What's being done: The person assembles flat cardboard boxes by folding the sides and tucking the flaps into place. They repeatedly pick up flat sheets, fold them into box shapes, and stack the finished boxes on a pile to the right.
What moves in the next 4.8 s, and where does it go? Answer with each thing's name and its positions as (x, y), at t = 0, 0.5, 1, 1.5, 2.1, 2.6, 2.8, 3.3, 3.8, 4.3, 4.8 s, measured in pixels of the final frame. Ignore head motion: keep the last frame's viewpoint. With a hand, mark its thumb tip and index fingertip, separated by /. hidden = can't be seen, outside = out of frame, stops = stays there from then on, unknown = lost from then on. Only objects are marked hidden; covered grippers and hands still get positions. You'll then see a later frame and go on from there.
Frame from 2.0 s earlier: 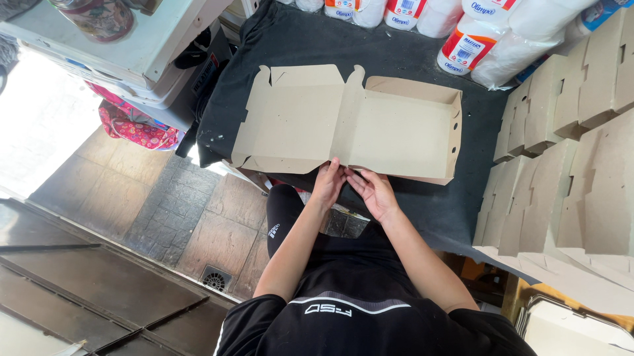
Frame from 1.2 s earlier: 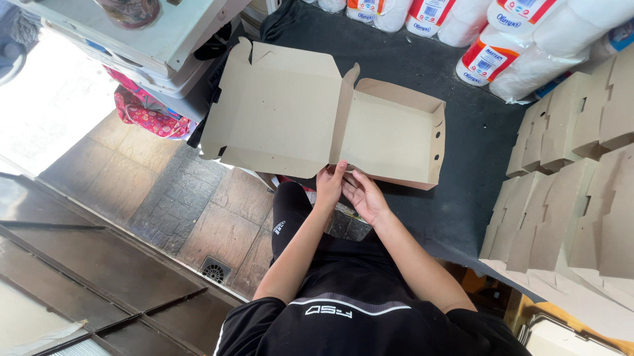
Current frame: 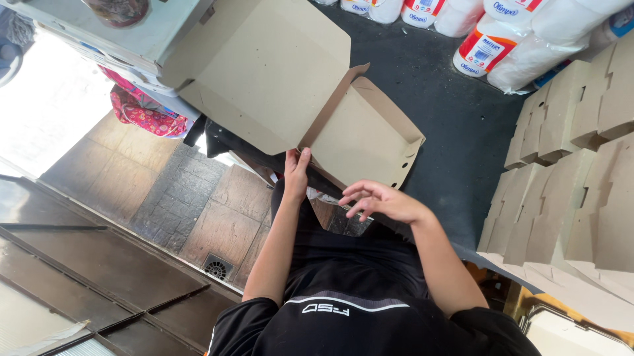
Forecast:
brown cardboard box with hinged lid: (312, 104) (337, 131) (341, 137) (346, 133) (351, 133) (354, 135) (357, 134) (357, 137) (371, 140) (375, 147) (377, 153)
left hand: (306, 153)/(295, 138) (293, 147)/(290, 133) (293, 139)/(290, 124) (297, 132)/(299, 117) (304, 133)/(302, 120) (305, 135)/(295, 122) (290, 127)/(291, 112) (313, 128)/(306, 122) (336, 147)/(332, 120) (343, 154)/(343, 124) (351, 155)/(350, 127)
right hand: (359, 205)/(342, 194) (426, 108)/(419, 98) (393, 129)/(390, 117) (397, 143)/(391, 128) (397, 152)/(397, 138) (401, 156)/(400, 140) (401, 154)/(406, 129) (417, 132)/(420, 120) (437, 80)/(440, 66) (411, 48)/(389, 55) (389, 77)/(396, 63)

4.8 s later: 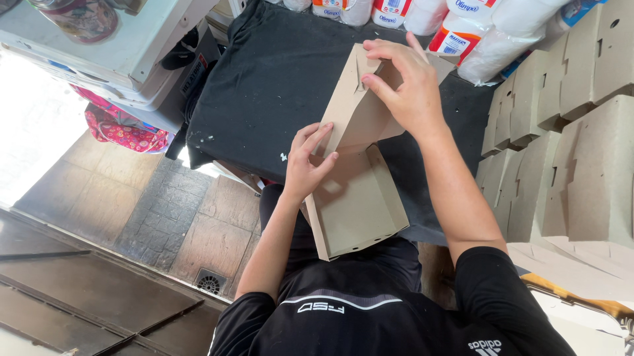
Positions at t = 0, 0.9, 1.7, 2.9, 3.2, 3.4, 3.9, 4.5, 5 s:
brown cardboard box with hinged lid: (359, 148) (359, 152) (359, 150) (356, 158) (354, 162) (355, 162) (356, 162) (357, 162) (371, 135)
left hand: (334, 153)/(331, 126) (334, 139)/(312, 105) (316, 137)/(301, 113) (314, 129)/(307, 111) (313, 129)/(307, 112) (315, 129)/(308, 112) (317, 129)/(307, 109) (305, 122)/(305, 109) (310, 106)/(318, 87)
right hand: (363, 73)/(369, 59) (378, 87)/(373, 70) (440, 84)/(440, 99) (430, 95)/(430, 75) (423, 106)/(425, 81) (425, 110)/(425, 86) (421, 116)/(426, 90) (434, 99)/(432, 79) (450, 98)/(459, 71)

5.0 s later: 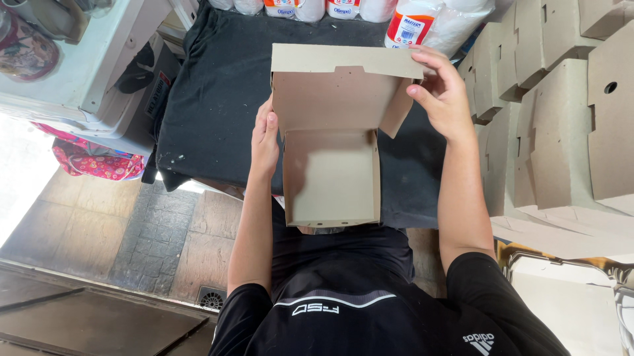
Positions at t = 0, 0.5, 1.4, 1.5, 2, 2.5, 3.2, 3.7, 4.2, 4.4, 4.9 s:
brown cardboard box with hinged lid: (337, 133) (341, 137) (343, 147) (344, 148) (342, 150) (344, 148) (384, 128) (451, 136) outside outside outside
left hand: (272, 113)/(278, 92) (269, 119)/(280, 97) (308, 185)/(301, 169) (308, 184)/(303, 169) (308, 188)/(292, 176) (305, 189)/(296, 178) (318, 181)/(274, 153) (336, 117)/(330, 78) (513, 75)/(515, 43) (609, 64)/(610, 24) outside
right hand: (408, 86)/(412, 57) (397, 118)/(403, 88) (386, 194)/(391, 164) (387, 188)/(394, 161) (381, 188)/(391, 162) (384, 187)/(394, 164) (394, 219)/(444, 162) (461, 234)/(562, 219) (603, 254)/outside outside outside

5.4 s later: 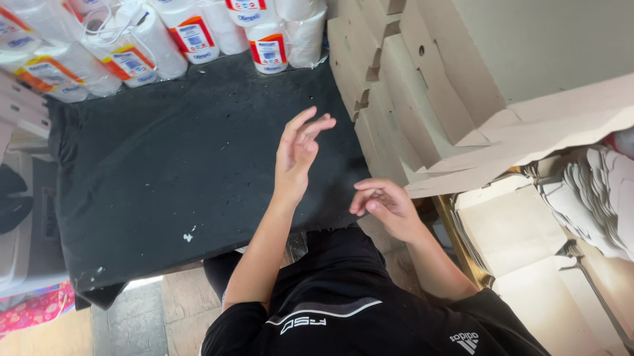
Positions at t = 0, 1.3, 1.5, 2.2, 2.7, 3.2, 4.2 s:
brown cardboard box with hinged lid: (540, 59) (540, 59) (540, 59) (540, 59) (540, 59) (540, 59) (561, 61)
left hand: (313, 141)/(313, 106) (205, 213)/(242, 152) (273, 196)/(267, 170) (269, 194)/(239, 161) (278, 196)/(277, 206) (299, 193)/(298, 197) (483, 146)/(526, 75)
right hand: (366, 203)/(355, 186) (356, 153)/(298, 134) (290, 193)/(278, 173) (271, 176)/(261, 142) (291, 188)/(290, 191) (312, 184)/(307, 186) (372, 185)/(370, 199)

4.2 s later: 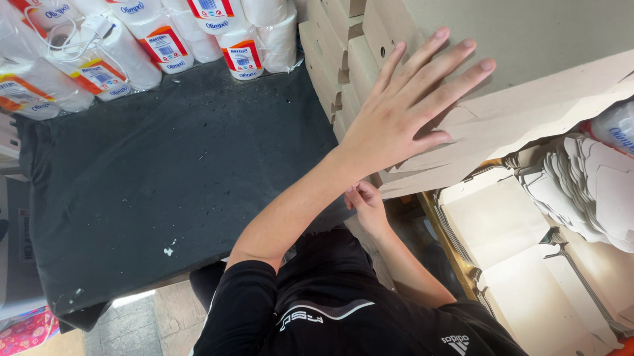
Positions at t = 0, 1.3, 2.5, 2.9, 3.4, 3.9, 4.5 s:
brown cardboard box with hinged lid: (515, 54) (309, 119) (227, 179) (227, 183) (214, 172) (199, 175) (198, 176)
left hand: (451, 141)/(480, 70) (274, 230)/(221, 219) (254, 232)/(208, 219) (242, 237)/(199, 218) (209, 232)/(175, 223) (181, 229)/(154, 224) (248, 213)/(249, 207)
right hand: (350, 186)/(349, 199) (311, 203)/(305, 195) (238, 236)/(236, 202) (245, 240)/(243, 205) (256, 218)/(248, 189) (261, 197)/(256, 178) (256, 203)/(249, 185)

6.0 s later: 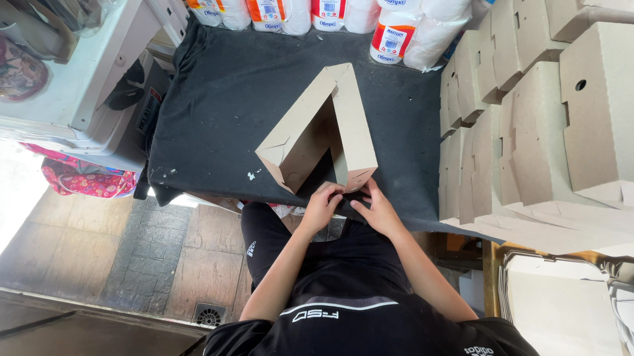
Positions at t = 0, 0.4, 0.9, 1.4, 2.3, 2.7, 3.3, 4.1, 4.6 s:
brown cardboard box with hinged lid: (325, 129) (315, 128) (307, 134) (317, 146) (316, 145) (323, 143) (332, 143) stops
left hand: (341, 195)/(346, 189) (352, 189)/(355, 184) (353, 186)/(350, 163) (360, 183)/(359, 155) (337, 196)/(338, 195) (344, 194)/(345, 190) (358, 192)/(360, 186) (344, 120)/(345, 113) (346, 118)/(341, 119)
right hand: (350, 203)/(365, 172) (349, 200)/(374, 164) (354, 204)/(382, 165) (364, 192)/(388, 158) (350, 194)/(361, 173) (347, 195)/(363, 173) (343, 196)/(359, 177) (349, 199)/(367, 178) (348, 201)/(365, 179)

